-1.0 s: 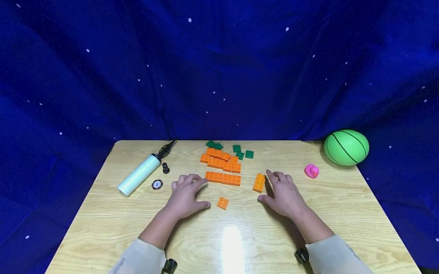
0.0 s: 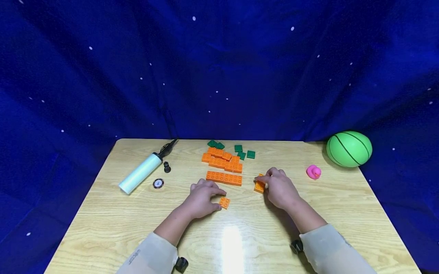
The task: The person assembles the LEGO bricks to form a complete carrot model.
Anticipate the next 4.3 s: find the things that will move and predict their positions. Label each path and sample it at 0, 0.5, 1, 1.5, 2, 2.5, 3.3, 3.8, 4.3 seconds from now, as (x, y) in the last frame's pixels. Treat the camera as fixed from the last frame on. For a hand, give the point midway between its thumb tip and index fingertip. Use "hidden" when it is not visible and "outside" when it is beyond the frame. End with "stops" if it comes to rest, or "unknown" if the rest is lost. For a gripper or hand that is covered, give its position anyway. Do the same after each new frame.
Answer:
light orange 2x4 LEGO brick: (260, 183) (259, 186) (257, 187) (249, 189) (240, 192) (234, 194) (229, 197) stops
right hand: (264, 181) (262, 183) (259, 185) (250, 187) (242, 190) (236, 192) (235, 196) stops

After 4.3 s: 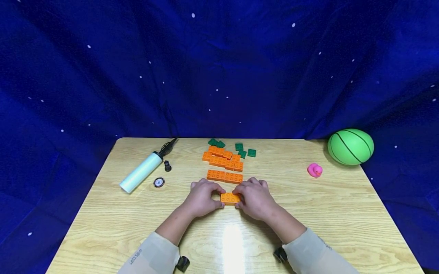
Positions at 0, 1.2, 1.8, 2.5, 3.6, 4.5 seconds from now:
orange 2x4 LEGO brick: (234, 178) (234, 178) (234, 177) (235, 179) (240, 188) (241, 195)
right hand: (237, 197) (241, 179) (235, 175) (238, 177) (241, 185) (242, 192)

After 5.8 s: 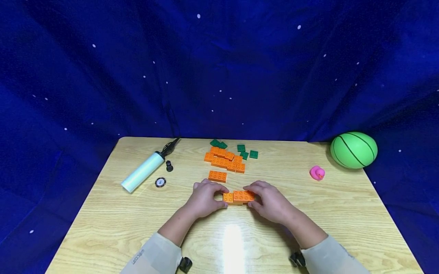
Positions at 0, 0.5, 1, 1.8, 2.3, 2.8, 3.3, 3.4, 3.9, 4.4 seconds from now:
orange 2x4 LEGO brick: (217, 177) (217, 177) (217, 177) (218, 177) (219, 180) (217, 184) (220, 188) (221, 189) (223, 193) (223, 194)
left hand: (231, 196) (229, 192) (222, 180) (223, 175) (223, 178) (222, 181) (224, 186) (224, 186) (226, 190) (227, 191)

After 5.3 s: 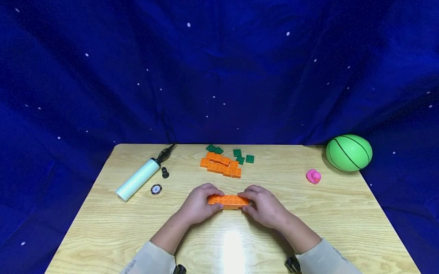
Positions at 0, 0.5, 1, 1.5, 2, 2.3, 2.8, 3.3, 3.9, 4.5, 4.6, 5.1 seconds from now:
orange 2x2 LEGO brick: (237, 173) (237, 173) (237, 173) (237, 173) (237, 173) (237, 173) (237, 173) (237, 175) (237, 184) (239, 192) (240, 194) (242, 198)
right hand: (242, 198) (243, 190) (243, 180) (241, 173) (241, 171) (240, 170) (239, 170) (240, 173) (239, 181) (241, 188) (242, 189) (244, 194)

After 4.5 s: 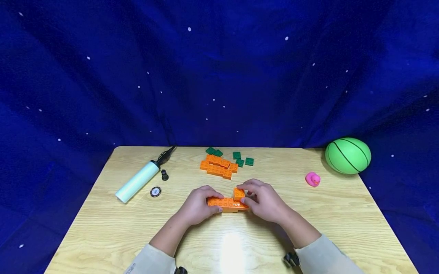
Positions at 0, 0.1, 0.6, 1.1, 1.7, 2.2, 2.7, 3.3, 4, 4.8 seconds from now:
orange 2x2 LEGO brick: (239, 195) (240, 196) (242, 200) stops
right hand: (241, 190) (241, 192) (243, 196) (245, 198) (245, 199) (245, 199) (244, 199) (243, 193) (238, 180) (232, 173)

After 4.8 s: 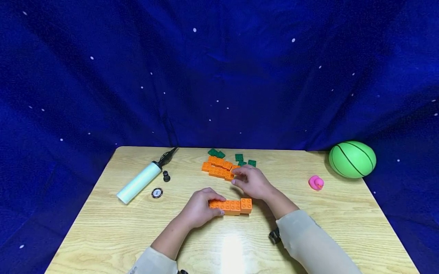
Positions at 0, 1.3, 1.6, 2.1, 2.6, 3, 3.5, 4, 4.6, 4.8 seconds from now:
orange 2x2 LEGO brick: (229, 176) (233, 180) (235, 182) (236, 183) (236, 185) (236, 187) (234, 192) (234, 199) (236, 204) (236, 204)
right hand: (234, 175) (234, 180) (236, 181) (238, 181) (239, 182) (238, 184) (236, 189) (236, 196) (238, 201) (238, 201)

